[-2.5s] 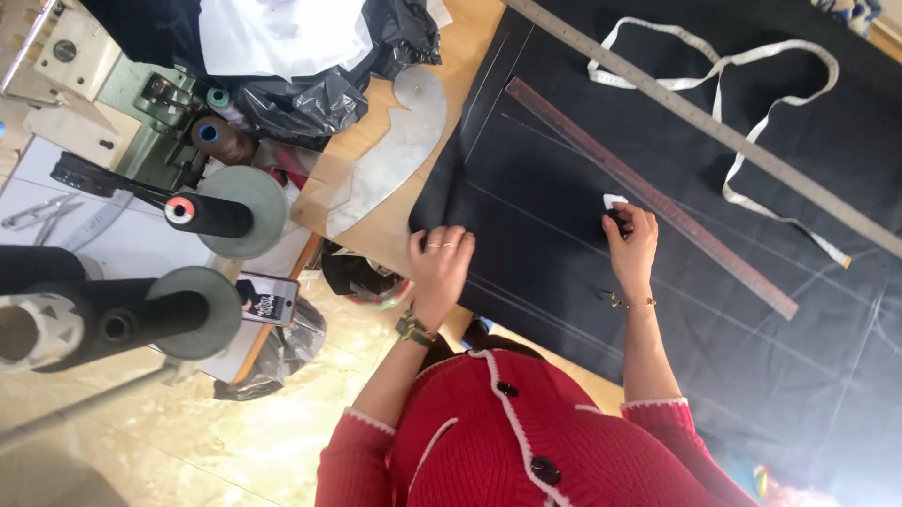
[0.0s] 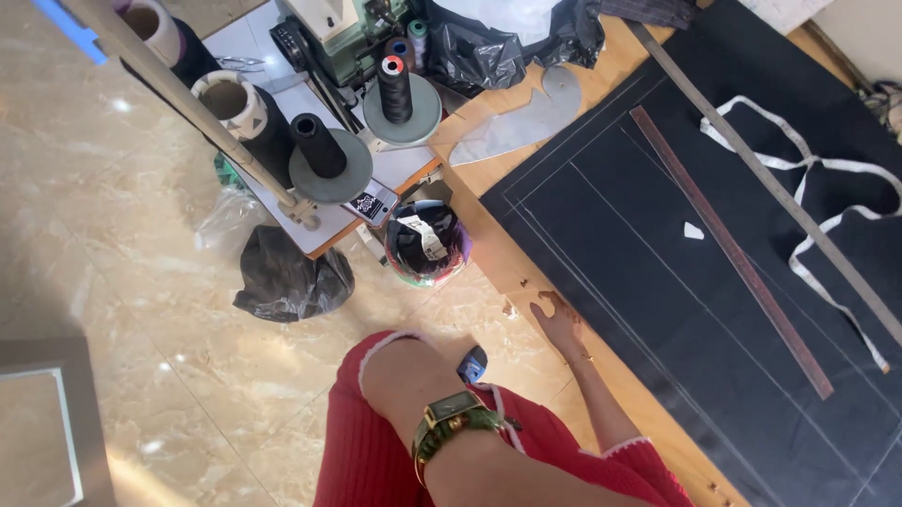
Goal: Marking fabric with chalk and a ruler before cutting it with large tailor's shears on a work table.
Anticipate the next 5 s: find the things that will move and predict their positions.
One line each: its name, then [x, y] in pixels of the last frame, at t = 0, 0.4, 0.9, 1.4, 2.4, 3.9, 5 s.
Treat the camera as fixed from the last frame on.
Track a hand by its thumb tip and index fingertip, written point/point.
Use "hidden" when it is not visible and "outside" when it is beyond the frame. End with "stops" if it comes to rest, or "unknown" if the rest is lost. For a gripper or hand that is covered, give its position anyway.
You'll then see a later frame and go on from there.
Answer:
wide wooden drawer: [561, 301] [549, 320] [512, 342] [517, 344] [562, 293] stops
large black chalk-marked fabric: [733, 275] [733, 275] [733, 275] [733, 275] [733, 275] [733, 275] [897, 420]
right hand: [525, 304]/[538, 294] [506, 319]/[515, 313] [478, 346]/[482, 338] [483, 342]/[489, 335] [538, 346]/[548, 336] outside outside

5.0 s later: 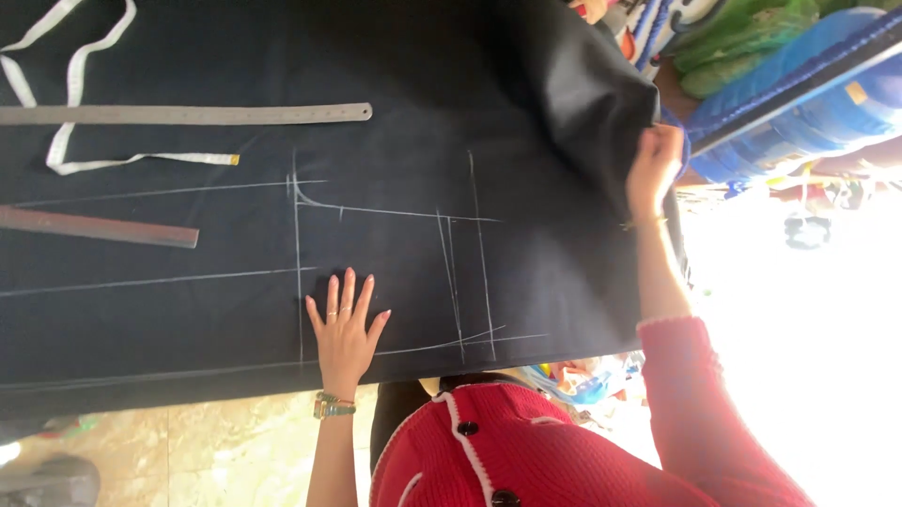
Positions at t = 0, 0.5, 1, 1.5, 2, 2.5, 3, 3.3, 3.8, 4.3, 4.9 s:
large black chalk-marked fabric: [338, 190] [186, 137] stops
left hand: [388, 313]/[373, 278] [387, 314]/[371, 280] [387, 371]/[368, 342] outside outside outside outside outside outside outside outside
right hand: [646, 134]/[650, 133] [537, 194]/[541, 191] [417, 219]/[414, 194] outside [224, 400]/[231, 399] outside outside outside outside [233, 478]/[248, 463] outside

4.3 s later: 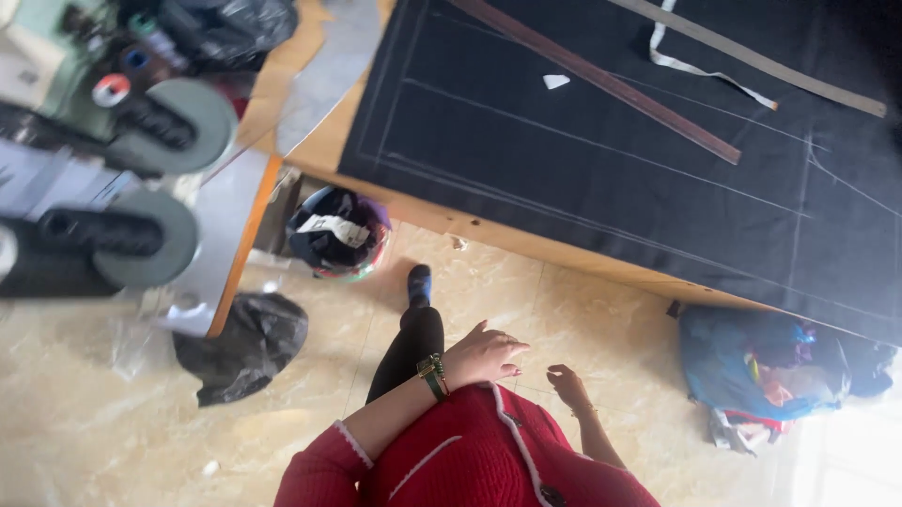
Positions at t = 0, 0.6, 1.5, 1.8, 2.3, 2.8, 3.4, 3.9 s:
large black chalk-marked fabric: [648, 141] [648, 141] [648, 141] [637, 108] [652, 113] [667, 108] [681, 97] [681, 97]
left hand: [519, 369]/[526, 347] [555, 170]/[571, 125] [514, 80]/[490, 49] [487, 70]/[463, 36] [486, 66]/[463, 33] [489, 64]/[462, 33] [501, 59]/[468, 34] [711, 223]/[728, 185]
right hand: [544, 373]/[547, 365] [612, 166]/[601, 164] outside outside outside outside [717, 116]/[748, 80] [792, 323]/[829, 320]

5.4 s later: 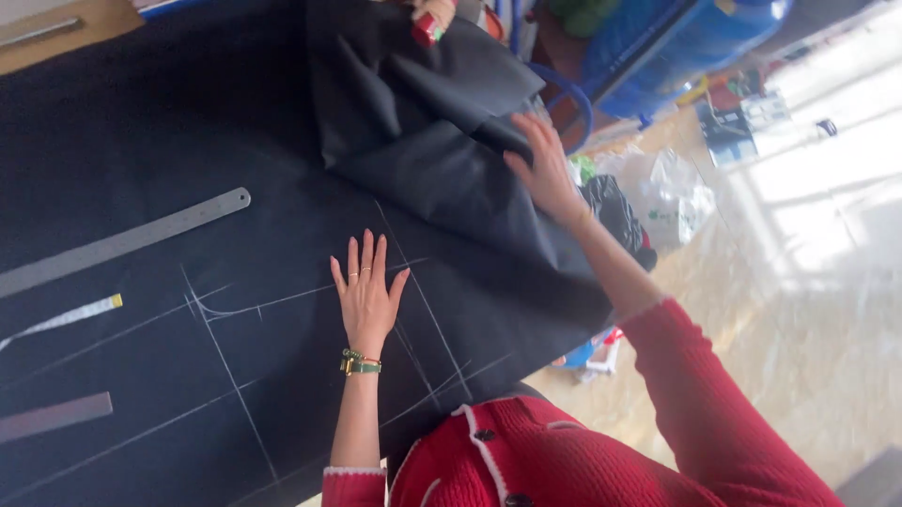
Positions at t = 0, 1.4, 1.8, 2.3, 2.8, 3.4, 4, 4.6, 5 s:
large black chalk-marked fabric: [268, 239] [251, 295] [252, 306] [252, 306] [252, 306] [252, 306] [252, 306] hidden hidden
left hand: [408, 271]/[383, 237] [396, 259]/[364, 235] [396, 257]/[363, 237] [333, 390]/[286, 386] outside outside outside outside outside
right hand: [508, 156]/[514, 119] [514, 67]/[510, 60] [461, 262]/[447, 245] [433, 241]/[419, 222] outside outside outside outside outside

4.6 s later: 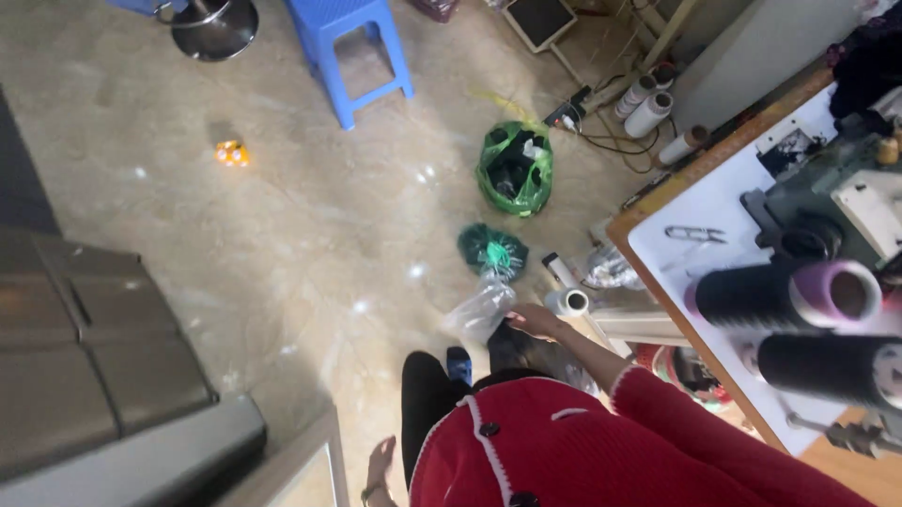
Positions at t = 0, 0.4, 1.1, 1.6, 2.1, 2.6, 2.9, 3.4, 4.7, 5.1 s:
left hand: [396, 426]/[391, 429] [315, 284]/[311, 292] outside outside outside outside outside outside outside outside
right hand: [509, 322]/[507, 315] [455, 187]/[456, 185] [527, 118]/[537, 124] outside outside outside outside outside outside outside

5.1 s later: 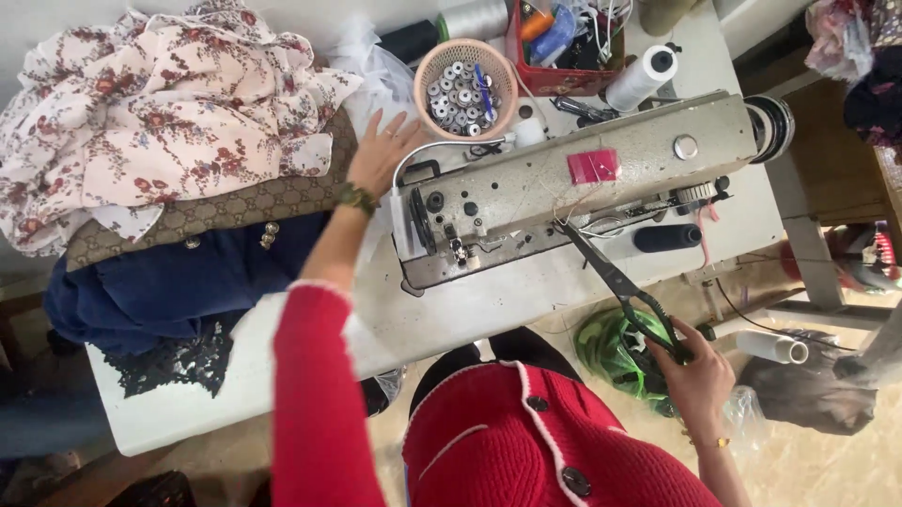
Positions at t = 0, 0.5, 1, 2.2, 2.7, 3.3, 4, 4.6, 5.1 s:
large black tailor's shears: [622, 286] [615, 290] [636, 308] outside outside outside outside outside outside
sheer white fabric: [378, 120] [342, 64] [377, 69] hidden hidden hidden hidden hidden hidden
left hand: [388, 157]/[433, 129] [334, 128]/[323, 105] [370, 230]/[361, 215] outside outside outside outside outside outside
right hand: [648, 341]/[672, 319] [636, 341]/[658, 323] [660, 358]/[689, 344] outside outside outside outside outside outside

